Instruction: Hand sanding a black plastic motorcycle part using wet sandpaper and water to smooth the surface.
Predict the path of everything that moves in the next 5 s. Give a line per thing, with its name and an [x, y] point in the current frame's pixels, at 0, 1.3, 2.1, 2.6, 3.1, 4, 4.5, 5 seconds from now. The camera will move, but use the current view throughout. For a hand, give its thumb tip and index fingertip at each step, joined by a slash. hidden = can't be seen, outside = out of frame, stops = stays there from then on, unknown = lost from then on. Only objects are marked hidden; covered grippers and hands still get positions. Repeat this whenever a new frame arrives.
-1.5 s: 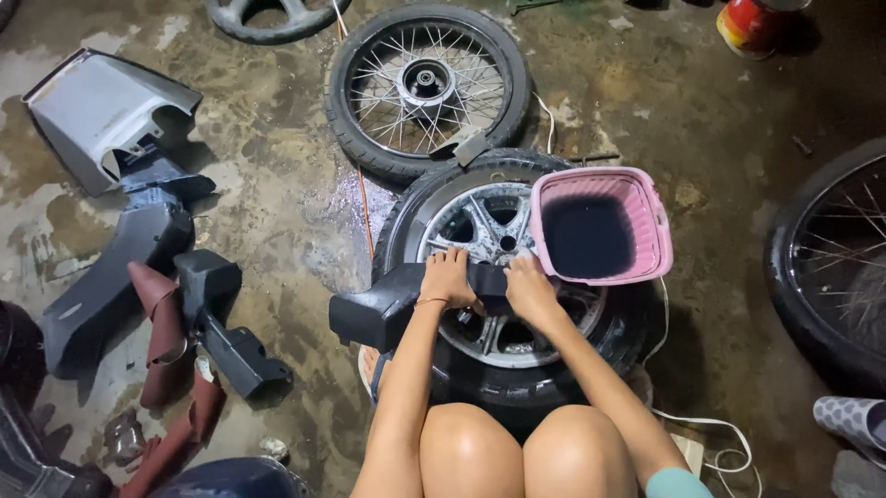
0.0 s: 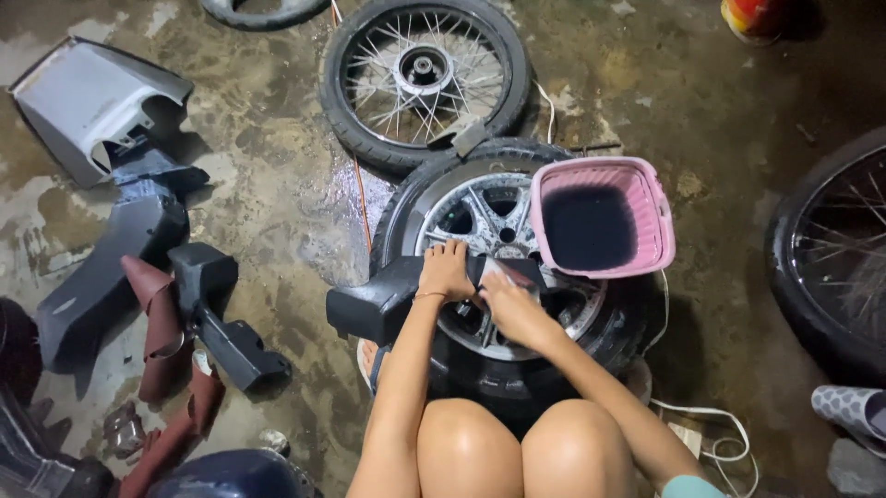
black plastic motorcycle panel: [419, 289] [418, 289] [418, 289] [418, 292] [419, 290] [441, 299] [453, 311] [449, 303]
folded piece of sandpaper: [498, 277] [501, 276] [499, 277] [502, 277] [517, 261] [531, 296] [520, 357] [523, 355]
left hand: [474, 296]/[465, 246] [476, 297]/[465, 246] [478, 299]/[465, 246] [480, 302]/[465, 246] [482, 303]/[467, 247] [478, 336]/[487, 270] [473, 355]/[506, 291] [469, 355]/[492, 279]
right hand: [486, 292]/[488, 284] [483, 291]/[486, 286] [479, 297]/[483, 287] [486, 294]/[487, 286] [495, 279]/[497, 271] [516, 324]/[512, 310] [521, 394]/[502, 367] [538, 390]/[505, 358]

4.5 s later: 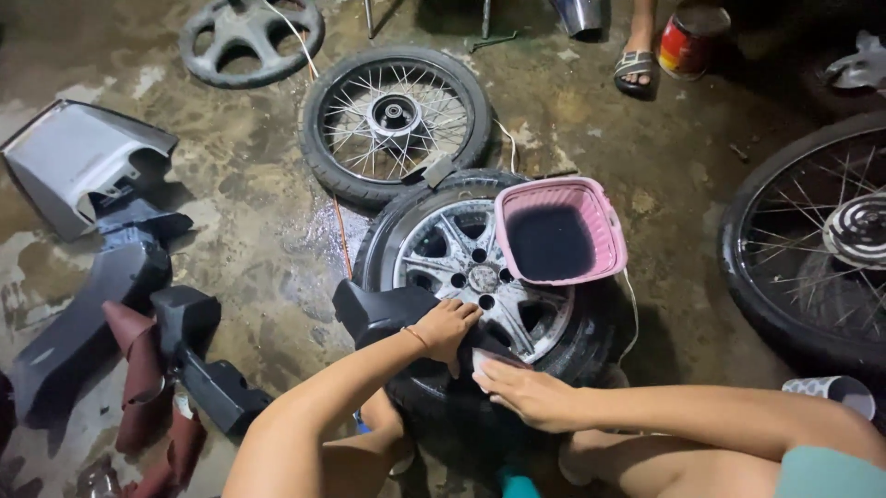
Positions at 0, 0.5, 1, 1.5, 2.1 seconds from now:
folded piece of sandpaper: [494, 364] [498, 363] [500, 339] [492, 352] [501, 334]
left hand: [453, 372]/[481, 308] [449, 372]/[468, 297] [451, 369]/[469, 298] [453, 368]/[467, 297] [452, 360]/[463, 289]
right hand: [497, 399]/[478, 374] [513, 396]/[481, 367] [504, 375]/[483, 350] [505, 372]/[477, 358] [508, 356]/[487, 338]

